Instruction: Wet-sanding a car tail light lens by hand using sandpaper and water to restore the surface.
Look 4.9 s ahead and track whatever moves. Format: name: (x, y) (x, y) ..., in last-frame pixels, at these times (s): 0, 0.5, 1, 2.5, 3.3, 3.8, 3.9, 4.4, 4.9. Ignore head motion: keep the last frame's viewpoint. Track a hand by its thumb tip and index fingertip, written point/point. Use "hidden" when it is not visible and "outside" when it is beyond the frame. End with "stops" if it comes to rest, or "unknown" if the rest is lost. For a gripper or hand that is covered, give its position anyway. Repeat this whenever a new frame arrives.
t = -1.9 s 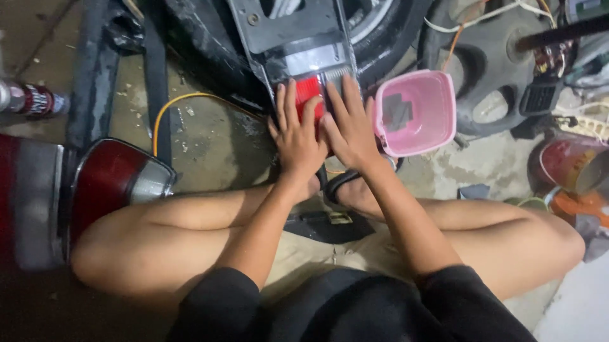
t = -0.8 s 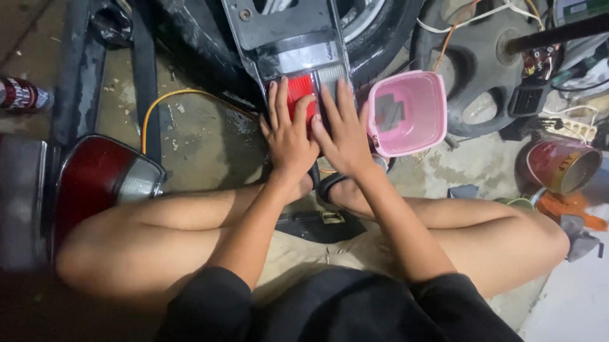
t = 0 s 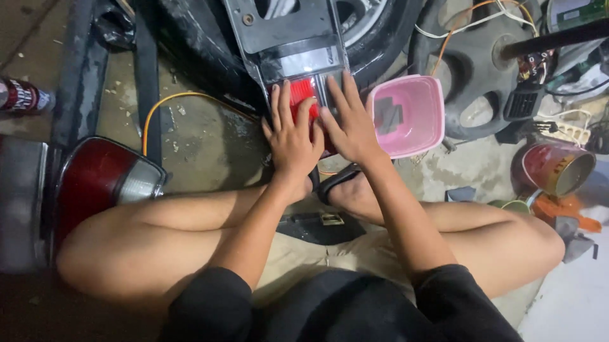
small gray sandpaper piece: (337, 85) (337, 81) (334, 89) (343, 126) (339, 100) (342, 112) (341, 108) (345, 129) (347, 144)
right hand: (323, 117)/(330, 85) (325, 111)/(327, 80) (319, 115)/(323, 85) (330, 147)/(324, 126) (330, 123)/(330, 94) (327, 139)/(333, 108) (326, 137)/(333, 106) (332, 151)/(336, 121) (334, 166)/(337, 134)

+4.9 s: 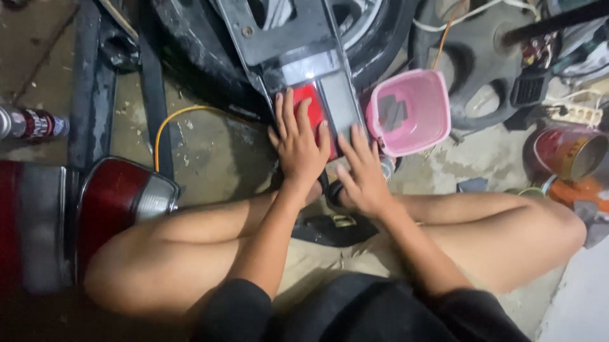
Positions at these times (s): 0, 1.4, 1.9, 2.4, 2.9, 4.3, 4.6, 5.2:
small gray sandpaper piece: (348, 141) (327, 82) (332, 107) (340, 128) (346, 127) (342, 119) (334, 82) (339, 94)
right hand: (337, 164)/(338, 132) (313, 110)/(317, 81) (319, 130)/(321, 101) (330, 151)/(331, 121) (339, 148)/(334, 121) (333, 143)/(331, 111) (326, 110)/(323, 79) (331, 126)/(332, 91)

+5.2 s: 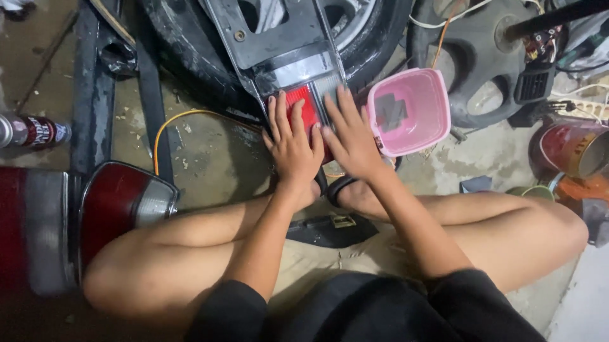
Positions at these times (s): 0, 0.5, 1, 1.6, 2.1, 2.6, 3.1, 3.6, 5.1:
small gray sandpaper piece: (334, 102) (332, 101) (332, 96) (343, 121) (346, 122) (345, 129) (344, 125) (346, 125) (342, 120)
right hand: (327, 133)/(328, 99) (328, 130)/(325, 98) (323, 127)/(328, 92) (339, 145)/(339, 113) (340, 146)/(338, 115) (339, 153)/(337, 121) (337, 150)/(336, 117) (341, 145)/(339, 114) (336, 143)/(336, 111)

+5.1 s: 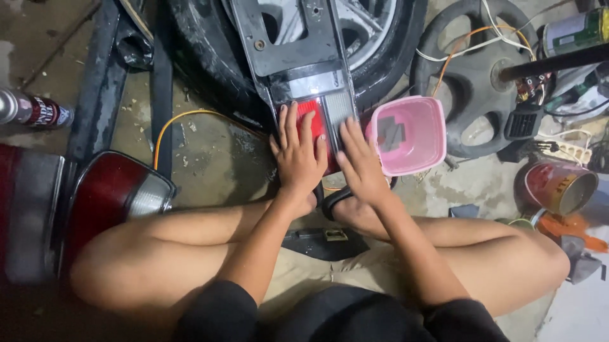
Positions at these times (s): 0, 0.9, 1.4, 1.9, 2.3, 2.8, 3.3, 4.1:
small gray sandpaper piece: (345, 132) (343, 114) (344, 113) (348, 117) (353, 126) (352, 141) (351, 161) (348, 137)
right hand: (338, 153)/(340, 123) (335, 140)/(342, 109) (334, 139)/(342, 107) (339, 144)/(348, 112) (338, 154)/(348, 123) (333, 174)/(349, 140) (329, 190)/(344, 152) (327, 176)/(339, 132)

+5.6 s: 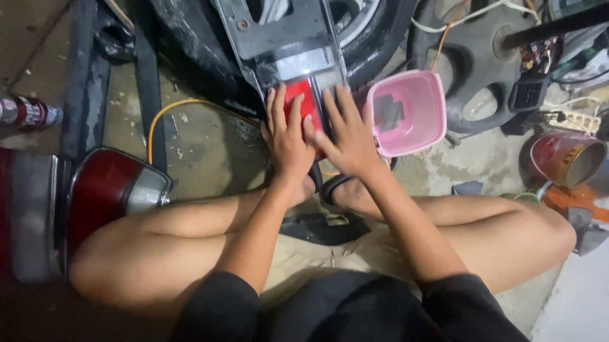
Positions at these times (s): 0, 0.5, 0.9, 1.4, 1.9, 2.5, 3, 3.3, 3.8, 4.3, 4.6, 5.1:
small gray sandpaper piece: (334, 100) (336, 105) (330, 88) (330, 91) (334, 101) (345, 120) (343, 120) (334, 89) (336, 87) (335, 85) (344, 123) (343, 120)
left hand: (309, 115)/(303, 94) (311, 115)/(306, 93) (308, 115)/(304, 93) (305, 115)/(301, 93) (307, 115)/(303, 93) (310, 112)/(308, 89) (313, 111)/(308, 89) (313, 112)/(309, 90) (316, 116)/(309, 88) (322, 110)/(307, 84) stops
right hand: (315, 130)/(326, 91) (315, 135)/(326, 96) (308, 123)/(320, 83) (305, 130)/(319, 85) (311, 137)/(322, 96) (327, 150)/(333, 112) (324, 149)/(332, 111) (318, 123)/(325, 87) (323, 122)/(331, 86) (320, 119)/(325, 82) (325, 154)/(333, 117) (327, 152)/(334, 114)

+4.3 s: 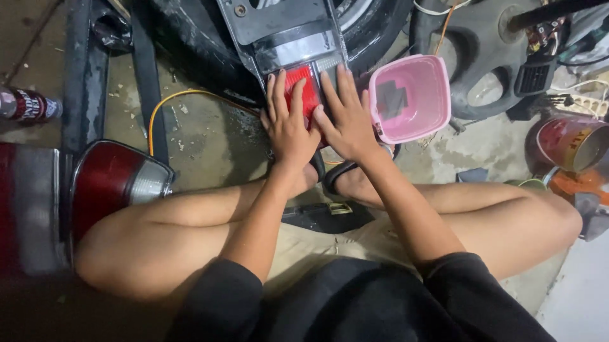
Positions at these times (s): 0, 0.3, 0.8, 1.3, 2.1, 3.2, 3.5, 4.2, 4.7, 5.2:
small gray sandpaper piece: (333, 83) (343, 120) (342, 117) (343, 114) (333, 89) (340, 114) (336, 81) (348, 126) stops
left hand: (321, 108)/(305, 82) (321, 108)/(304, 82) (320, 108)/(305, 82) (321, 111)/(304, 84) (320, 111)/(303, 82) (318, 111)/(304, 82) (316, 113)/(303, 81) (315, 109)/(303, 85) (292, 104)/(299, 84) (294, 104)/(288, 82)
right hand: (318, 116)/(323, 80) (324, 152)/(332, 114) (326, 150)/(333, 112) (324, 144)/(333, 105) (316, 119)/(322, 84) (330, 137)/(328, 105) (327, 106)/(326, 77) (331, 155)/(336, 118) (326, 152)/(337, 114) (326, 153)/(334, 115)

